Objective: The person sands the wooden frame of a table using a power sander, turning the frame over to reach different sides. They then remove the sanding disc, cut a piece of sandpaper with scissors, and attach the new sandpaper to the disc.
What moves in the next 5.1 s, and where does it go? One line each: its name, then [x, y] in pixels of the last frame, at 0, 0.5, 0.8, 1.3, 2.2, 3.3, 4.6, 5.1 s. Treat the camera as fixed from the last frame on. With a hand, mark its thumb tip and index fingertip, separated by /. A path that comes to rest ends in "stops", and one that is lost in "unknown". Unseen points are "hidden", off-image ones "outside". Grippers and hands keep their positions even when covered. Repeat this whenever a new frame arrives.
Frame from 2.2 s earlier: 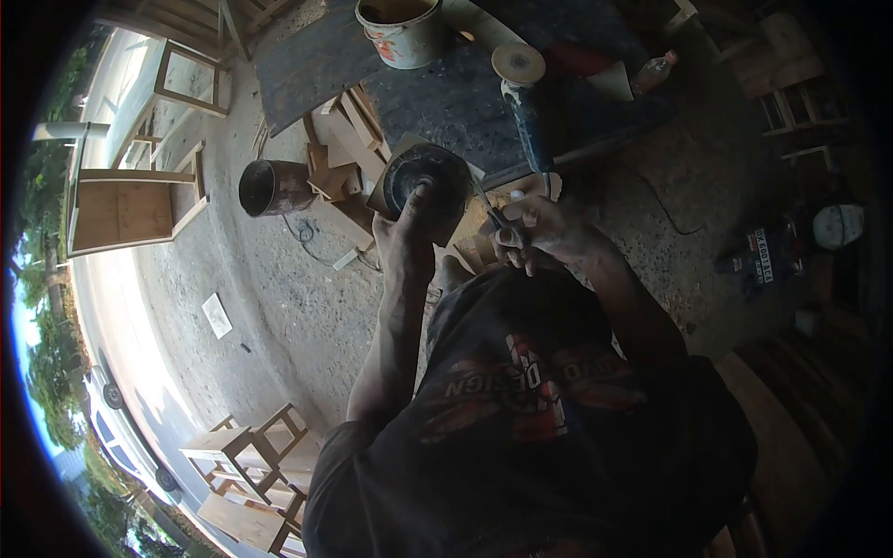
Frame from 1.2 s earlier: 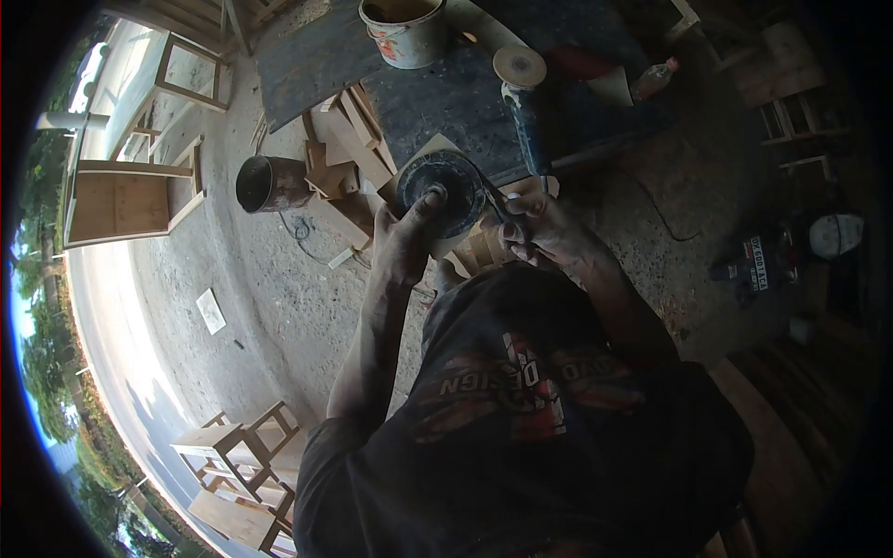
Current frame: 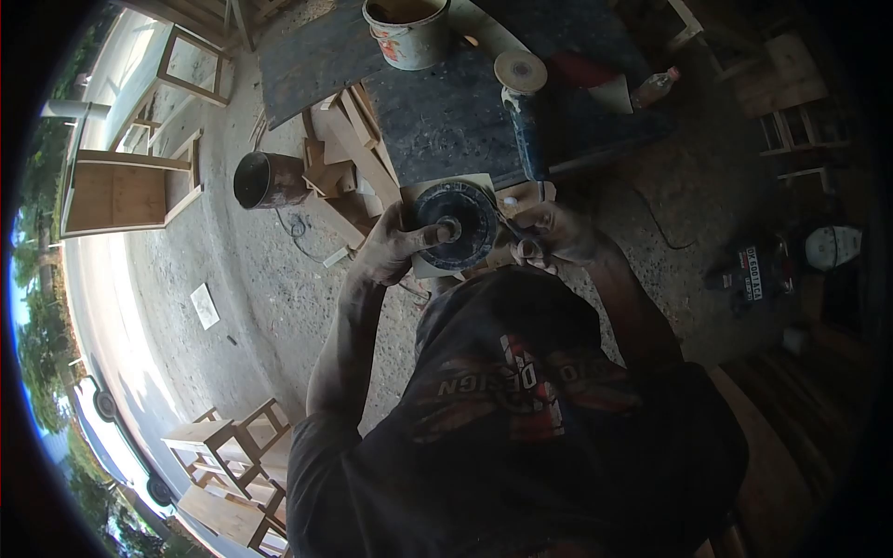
black backing disc with new sandpaper: [453, 225] [454, 230] [454, 235] [456, 244] [433, 183] [445, 203] [449, 223] [444, 223]
scissors: [512, 229] [513, 234] [512, 235] [512, 239] [492, 203] [507, 213] [512, 218] [505, 222]
left hand: [448, 234]/[448, 200] [446, 240]/[448, 204] [446, 248]/[451, 208] [453, 262]/[462, 215] [431, 189]/[424, 177] [443, 207]/[439, 187] [446, 235]/[446, 198] [440, 231]/[435, 195]
right hand: [522, 246]/[503, 246] [519, 255]/[506, 248] [520, 258]/[505, 247] [521, 264]/[510, 254] [492, 218]/[490, 210] [510, 213]/[496, 210] [521, 241]/[506, 238] [514, 247]/[500, 238]

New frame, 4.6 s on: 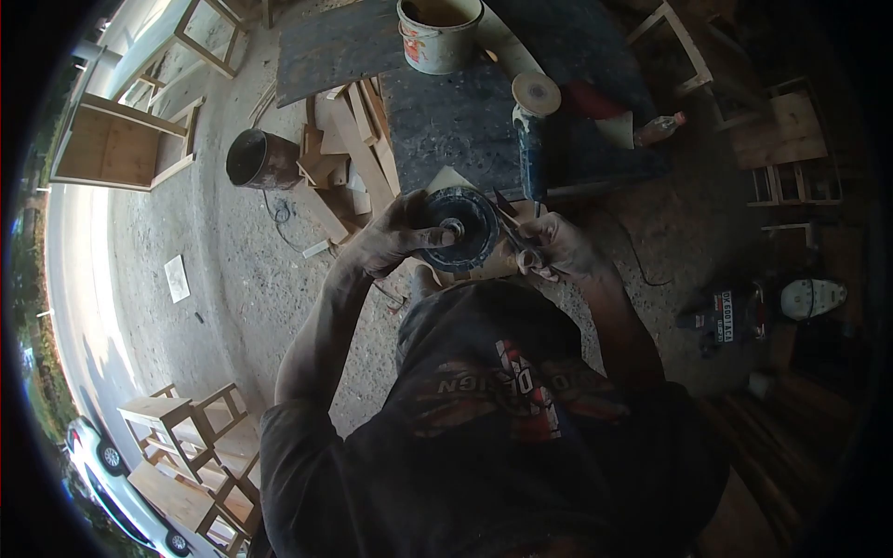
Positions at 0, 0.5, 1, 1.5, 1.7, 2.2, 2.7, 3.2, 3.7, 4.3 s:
black backing disc with new sandpaper: [455, 227] [450, 226] [441, 200] [433, 194] [417, 185] [434, 205] [437, 209] [437, 209] [442, 216] hidden
scissors: [515, 232] [507, 234] [492, 223] [483, 220] [476, 228] [488, 227] [491, 226] [489, 229] [493, 236] [498, 249]
left hand: [453, 238]/[454, 202] [448, 234]/[443, 198] [441, 198]/[437, 179] [426, 183]/[430, 176] [419, 179]/[414, 168] [435, 202]/[432, 183] [438, 207]/[434, 187] [441, 211]/[435, 190] [440, 217]/[436, 195] unknown
right hand: [522, 254]/[505, 251] [513, 260]/[499, 249] [491, 247]/[478, 237] [482, 243]/[468, 231] [475, 256]/[462, 244] [492, 242]/[474, 237] [497, 248]/[483, 240] [498, 241]/[480, 245] [496, 255]/[482, 246] [508, 264]/[489, 254]

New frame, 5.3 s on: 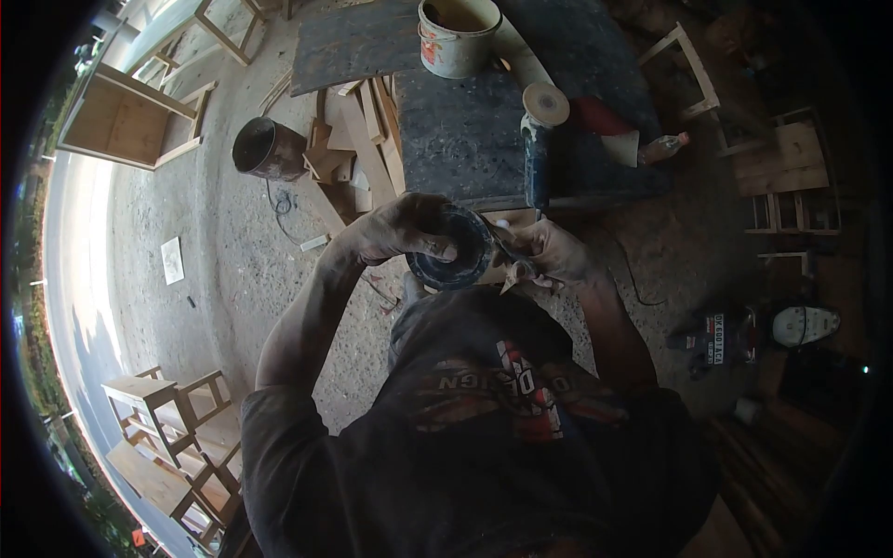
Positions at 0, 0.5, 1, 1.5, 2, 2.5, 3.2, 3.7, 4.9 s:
black backing disc with new sandpaper: [449, 248] [442, 254] [294, 218] [402, 187] [444, 149] stops
scissors: [507, 248] [502, 253] [416, 240] [554, 186] hidden hidden hidden [578, 163] [578, 163]
blue angle grinder: [536, 165] [536, 165] [536, 165] [536, 165] [536, 165] [525, 177] [440, 265] [444, 284] [495, 223]
sanding disc with worn tan sandpaper: [546, 103] [546, 103] [546, 103] [546, 103] [546, 103] [539, 114] [464, 176] [445, 202] [498, 144]
left hand: [458, 257]/[451, 226] [449, 268]/[457, 225] [298, 213]/[287, 179] [396, 174]/[379, 166] [400, 244]/[390, 242] [450, 170]/[470, 176] [409, 216]/[440, 187] [403, 229]/[442, 210] [446, 165]/[483, 163]
right hand: [511, 267]/[497, 259] [507, 278]/[493, 266] [423, 276]/[409, 231] [543, 200]/[566, 187] [563, 161]/[581, 151] [531, 202]/[523, 197] [460, 141]/[425, 146] [461, 214]/[438, 193] [537, 219]/[541, 205]

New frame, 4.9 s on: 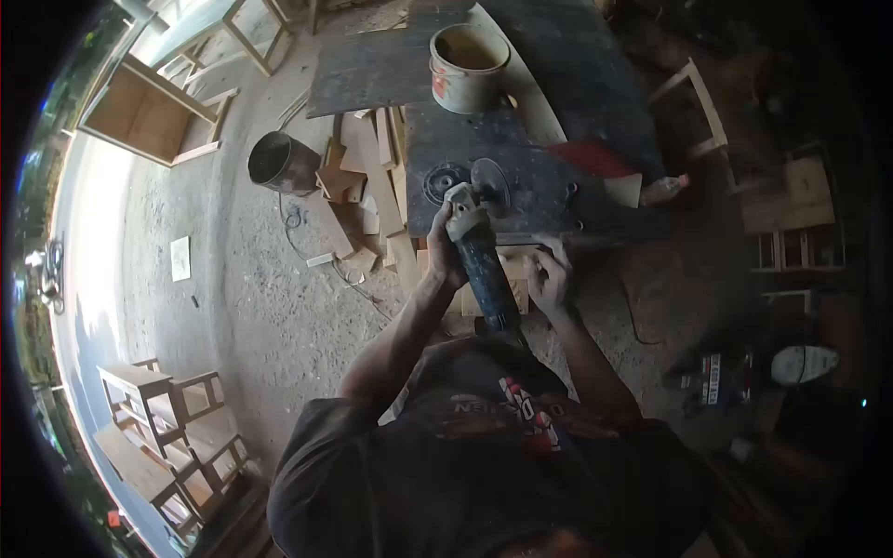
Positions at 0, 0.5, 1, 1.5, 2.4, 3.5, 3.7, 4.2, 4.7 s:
scissors: [572, 204] [572, 204] [572, 204] [572, 204] [572, 204] [526, 211] [500, 211] [488, 207] [494, 206]
blue angle grinder: [481, 262] [524, 221] [501, 209] [523, 199] stops
sanding disc with worn tan sandpaper: [491, 186] [538, 179] [517, 179] [551, 173] [493, 182] [462, 192] [457, 185] stops
left hand: [442, 203]/[477, 202] [486, 173]/[509, 178] [497, 169]/[455, 175] [528, 183]/[511, 167] [469, 175]/[489, 171] [446, 172]/[456, 171] [436, 160]/[448, 158] [431, 157]/[446, 149] [436, 156]/[449, 146]
right hand: [526, 259]/[531, 246] [536, 195]/[556, 176] [517, 181]/[519, 169] [559, 185]/[557, 174] [581, 214]/[582, 205] [537, 221]/[531, 208] [511, 234]/[505, 213] [499, 236]/[495, 211] [507, 237]/[501, 211]

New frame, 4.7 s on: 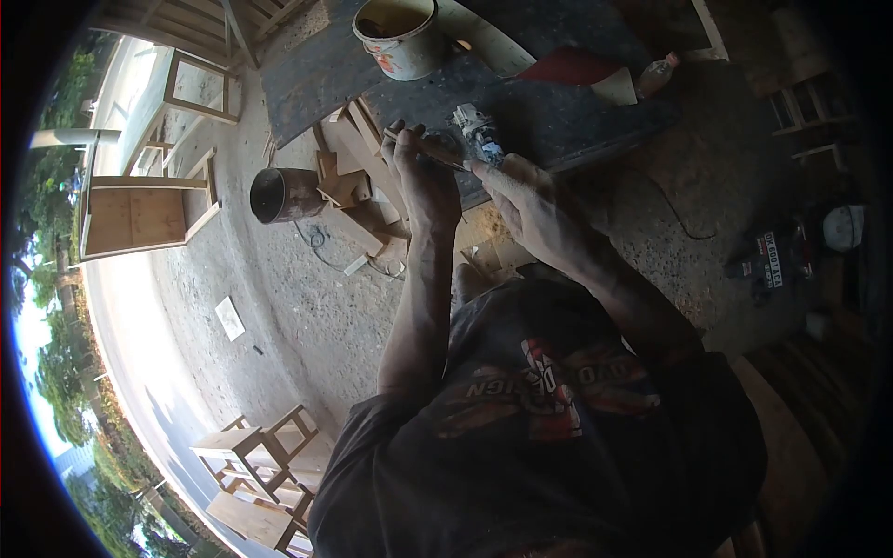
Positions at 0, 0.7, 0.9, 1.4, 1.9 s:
sanding disc with worn tan sandpaper: [426, 149] [424, 158] [431, 161] [373, 133] [379, 117]
left hand: [392, 138]/[404, 121] [405, 147]/[407, 123] [400, 142]/[412, 111] [360, 132]/[364, 101] [302, 140]/[350, 61]
right hand: [494, 191]/[476, 167] [475, 183]/[457, 164] [475, 184]/[455, 170] [479, 201]/[448, 142] [525, 120]/[530, 104]

